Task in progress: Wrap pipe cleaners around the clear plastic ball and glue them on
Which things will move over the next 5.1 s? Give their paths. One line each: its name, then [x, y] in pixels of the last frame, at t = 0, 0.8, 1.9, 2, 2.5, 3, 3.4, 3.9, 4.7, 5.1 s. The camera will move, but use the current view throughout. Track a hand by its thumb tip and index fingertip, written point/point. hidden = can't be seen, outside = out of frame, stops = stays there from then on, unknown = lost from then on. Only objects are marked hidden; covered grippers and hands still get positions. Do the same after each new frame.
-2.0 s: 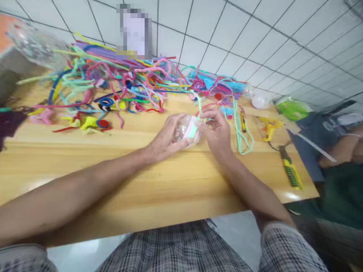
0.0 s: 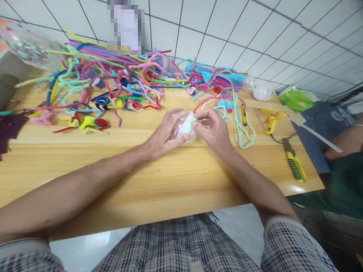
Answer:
mint green pipe cleaner: [189, 125] [188, 126] [181, 127] [181, 128] [183, 124] stops
left hand: [187, 138]/[190, 114] [185, 134]/[189, 117] [182, 124]/[185, 115] [180, 124]/[184, 114] [181, 132]/[184, 114] [181, 133]/[185, 113] [182, 132]/[185, 112] [181, 131]/[185, 114] [181, 126]/[182, 116] [181, 127]/[182, 116]
right hand: [191, 123]/[194, 119] [191, 125]/[194, 122] [176, 145]/[183, 119] [177, 143]/[184, 118] [177, 142]/[185, 118] [178, 140]/[186, 118] [178, 139]/[186, 119] [178, 140]/[186, 120] [176, 142]/[183, 122] [176, 141]/[183, 122]

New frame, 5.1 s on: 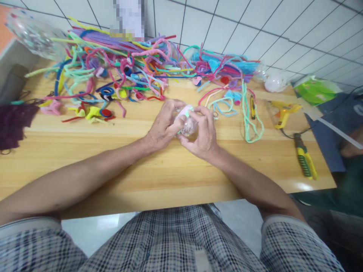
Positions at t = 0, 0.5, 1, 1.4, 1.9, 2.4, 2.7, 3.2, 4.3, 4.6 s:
mint green pipe cleaner: [187, 115] [188, 113] [186, 113] [188, 115] [187, 115] [181, 124] [186, 116] stops

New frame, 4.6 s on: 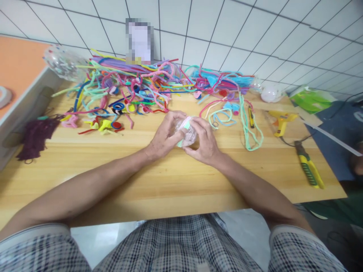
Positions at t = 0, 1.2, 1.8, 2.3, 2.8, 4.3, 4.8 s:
mint green pipe cleaner: [187, 126] [191, 127] [198, 126] [201, 128] [199, 129] [199, 131] [196, 130]
left hand: [186, 132]/[185, 119] [189, 135]/[190, 118] [189, 139]/[193, 120] [189, 140]/[194, 121] [190, 140]/[195, 122] [191, 145]/[194, 116] [190, 139]/[191, 120]
right hand: [185, 144]/[189, 121] [189, 143]/[194, 122] [202, 124]/[195, 120] [202, 123]/[201, 125] [199, 120]/[204, 127] [197, 122]/[200, 122] [198, 124]/[196, 124]

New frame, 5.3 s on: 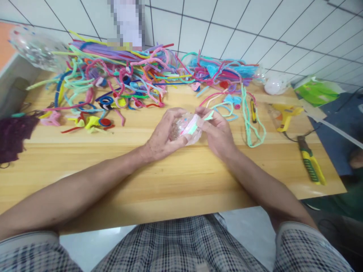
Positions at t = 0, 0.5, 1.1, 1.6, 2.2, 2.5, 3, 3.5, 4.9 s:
right hand: [194, 121]/[197, 112] [194, 121]/[200, 120] [194, 121]/[198, 121] [197, 120]/[203, 125] [199, 118]/[199, 120] [198, 120]/[201, 119] [197, 121]/[202, 120] [197, 120]/[198, 122] [194, 126]/[194, 115]

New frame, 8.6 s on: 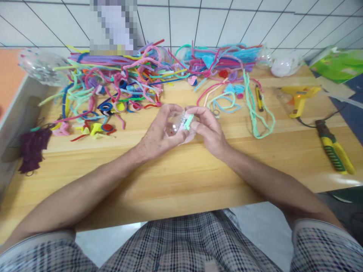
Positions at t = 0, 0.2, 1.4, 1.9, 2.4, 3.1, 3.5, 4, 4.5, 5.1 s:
clear plastic ball: [181, 126] [181, 126] [181, 125] [184, 122] [184, 124] [183, 124] [183, 126] [181, 122] [179, 121] [177, 117]
mint green pipe cleaner: [188, 122] [189, 122] [189, 121] [187, 116] [190, 118] [184, 117] [182, 123] [178, 117] stops
yellow hot glue gun: [299, 96] [299, 96] [299, 96] [299, 96] [299, 96] [299, 96] [299, 96] [299, 96] [266, 112] [208, 140]
left hand: [188, 133]/[183, 114] [189, 133]/[184, 114] [187, 134]/[183, 107] [185, 129]/[177, 106] [186, 132]/[180, 108] [183, 125]/[175, 108] [183, 125]/[180, 110] [180, 119]/[177, 104] [180, 120]/[176, 106] [177, 114]/[174, 103]
right hand: [189, 122]/[187, 114] [186, 125]/[187, 114] [187, 124]/[189, 113] [242, 89]/[242, 89] unknown

